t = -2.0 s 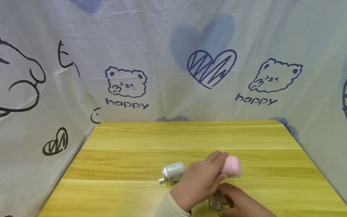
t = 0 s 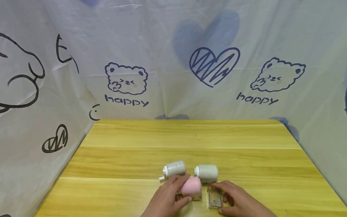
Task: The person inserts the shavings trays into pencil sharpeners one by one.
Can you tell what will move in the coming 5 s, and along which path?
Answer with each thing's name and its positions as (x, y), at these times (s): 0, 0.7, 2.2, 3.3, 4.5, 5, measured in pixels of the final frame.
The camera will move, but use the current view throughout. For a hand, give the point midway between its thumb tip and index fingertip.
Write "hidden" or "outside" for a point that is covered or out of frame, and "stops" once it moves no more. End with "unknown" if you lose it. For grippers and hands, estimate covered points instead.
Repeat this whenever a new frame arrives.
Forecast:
clear plastic shavings tray: (214, 198) (214, 198) (211, 198) (208, 202) (209, 202) (214, 196)

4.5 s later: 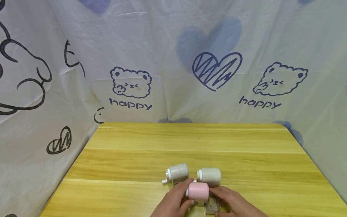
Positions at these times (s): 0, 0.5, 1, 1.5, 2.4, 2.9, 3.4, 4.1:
clear plastic shavings tray: (212, 205) (217, 199) (221, 203) (224, 204) (219, 198) (214, 198) (213, 199) (211, 198)
right hand: (207, 194) (213, 193) (213, 195) (218, 197) (220, 193) (214, 194) (211, 194) (206, 193)

